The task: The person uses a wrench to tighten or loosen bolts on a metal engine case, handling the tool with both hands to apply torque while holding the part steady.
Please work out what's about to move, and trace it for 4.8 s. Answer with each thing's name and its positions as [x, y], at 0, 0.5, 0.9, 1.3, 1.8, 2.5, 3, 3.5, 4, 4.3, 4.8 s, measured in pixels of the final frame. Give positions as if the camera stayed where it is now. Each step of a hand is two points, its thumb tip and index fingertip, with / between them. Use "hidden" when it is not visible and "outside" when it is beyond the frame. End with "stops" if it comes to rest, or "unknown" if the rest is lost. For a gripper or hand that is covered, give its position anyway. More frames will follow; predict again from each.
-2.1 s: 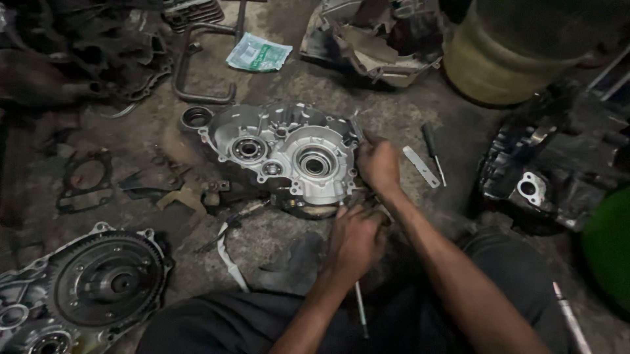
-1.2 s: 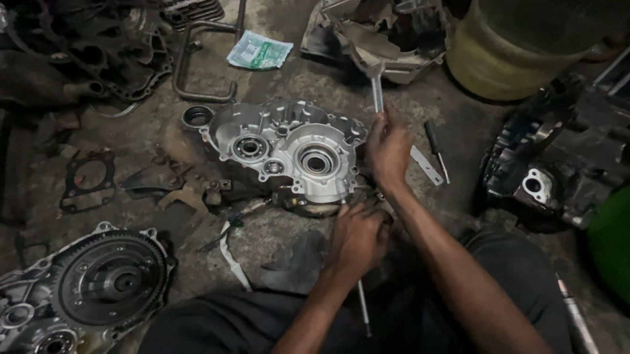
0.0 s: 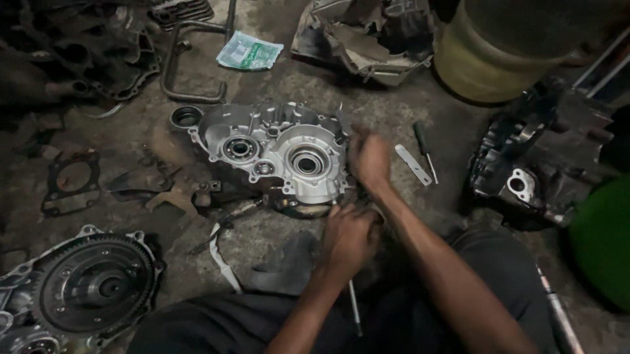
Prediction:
silver combination wrench: [349, 132] [360, 123] [359, 119] [353, 126] [370, 101] [354, 133] [354, 134] [353, 140] [360, 131] [353, 129] [360, 118]
left hand: [374, 230]/[376, 223] outside/[438, 333] [415, 322]/[422, 274] [363, 230]/[350, 201] [358, 240]/[332, 212] [356, 237]/[335, 220] [379, 224]/[358, 200] outside/[509, 302] [358, 233]/[350, 194] [371, 257]/[331, 203] [365, 251]/[331, 200]
right hand: [354, 130]/[352, 118] [365, 128]/[365, 117] [364, 122]/[366, 114] [359, 127]/[359, 118] [370, 120]/[371, 109] [361, 131]/[357, 136] [360, 130]/[355, 134] [360, 142]/[353, 143] [365, 124]/[359, 133] [364, 128]/[365, 126] [362, 128]/[367, 119]

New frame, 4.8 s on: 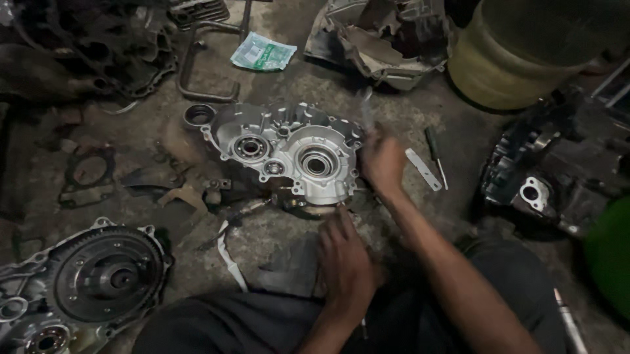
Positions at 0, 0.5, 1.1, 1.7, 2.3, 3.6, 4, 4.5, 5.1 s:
silver combination wrench: [369, 124] [356, 131] [367, 127] [383, 112] [370, 118] [363, 99] [350, 132] [368, 104] [333, 151]
left hand: [370, 256]/[338, 205] [362, 184]/[336, 165] [268, 135]/[238, 101] [235, 122]/[227, 105] [236, 123]/[226, 106] [234, 122]/[225, 104] [234, 120]/[226, 101] [234, 125]/[224, 105] [230, 124]/[223, 108]
right hand: [371, 133]/[375, 125] [361, 138]/[364, 128] [369, 132]/[372, 123] [384, 122]/[386, 116] [367, 127]/[373, 114] [367, 112]/[368, 105] [349, 128]/[353, 125] [365, 117]/[366, 117] [311, 143]/[321, 172]

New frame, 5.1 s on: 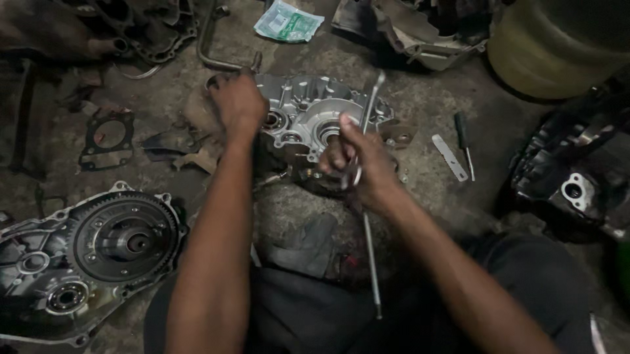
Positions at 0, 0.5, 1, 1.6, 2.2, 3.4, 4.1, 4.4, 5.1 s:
silver combination wrench: [364, 125] [336, 141] [343, 147] [343, 147] [340, 138] [389, 84] [399, 52] [402, 69] [432, 55]
left hand: [253, 94]/[247, 76] [254, 96]/[248, 79] [253, 96]/[247, 75] [257, 97]/[250, 75] [251, 93]/[250, 74] [253, 91]/[251, 91] [336, 85]/[348, 66] [348, 85]/[352, 72] [354, 82]/[352, 82]
right hand: [340, 115]/[348, 147] [343, 147]/[352, 145] [257, 184]/[247, 143] [379, 61]/[373, 89] [343, 159]/[355, 149] [388, 84]/[395, 96] [399, 74]/[397, 98] [398, 87]/[398, 103] [421, 67]/[410, 94]

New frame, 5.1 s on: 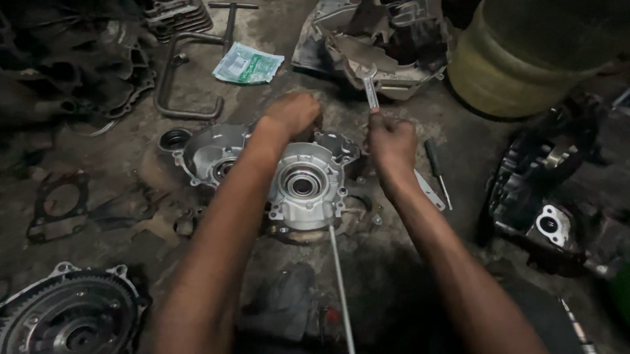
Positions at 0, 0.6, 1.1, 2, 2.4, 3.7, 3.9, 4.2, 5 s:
silver combination wrench: [374, 106] [368, 106] [368, 101] [366, 107] [343, 149] [346, 147] [351, 131] [341, 148] [346, 141]
left hand: [314, 120]/[313, 119] [320, 139]/[322, 127] [318, 136]/[323, 126] [302, 109]/[301, 90] [300, 115]/[306, 98] [301, 119]/[307, 104] [301, 118]/[308, 106] [305, 127]/[309, 108] [307, 128]/[309, 109]
right hand: [374, 108]/[367, 134] [368, 108]/[364, 132] [369, 104]/[363, 131] [366, 113]/[364, 136] [347, 148]/[355, 159] [346, 151]/[352, 159] [350, 144]/[359, 156] [340, 153]/[353, 158] [345, 145]/[357, 152]

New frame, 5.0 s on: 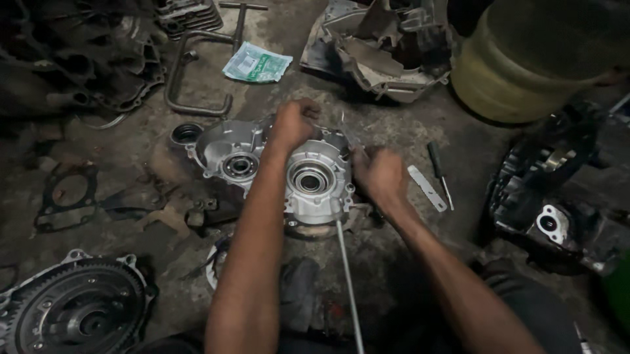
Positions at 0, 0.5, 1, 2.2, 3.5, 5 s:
silver combination wrench: [353, 143] [350, 145] [374, 124] [356, 130] [341, 135] hidden
left hand: [314, 131]/[317, 112] [313, 125]/[318, 111] [331, 140]/[330, 129] [309, 126]/[315, 119] [302, 122]/[310, 114] [326, 130]/[320, 117]
right hand: [352, 146]/[362, 154] [351, 151]/[364, 163] [375, 125]/[377, 138] [361, 137]/[362, 155] [350, 143]/[353, 152] [364, 137]/[370, 136]

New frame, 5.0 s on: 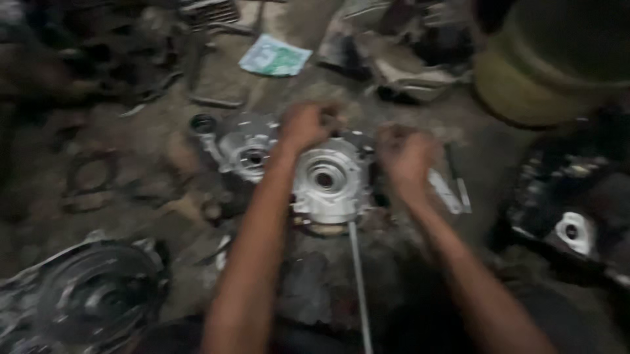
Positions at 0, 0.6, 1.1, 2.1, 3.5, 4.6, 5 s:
silver combination wrench: hidden [385, 117] [386, 128] [370, 130] [364, 146] [365, 143] [397, 113]
left hand: [343, 123]/[338, 109] [339, 128]/[330, 120] [296, 197]/[307, 174] [347, 105]/[353, 92] [333, 115]/[338, 108] [331, 115]/[335, 107] [335, 124]/[337, 116]
right hand: [382, 131]/[388, 130] [391, 136]/[394, 140] [391, 132]/[386, 149] [379, 135]/[380, 152] [367, 151]/[374, 159] [372, 147]/[379, 149] [399, 138]/[396, 147]

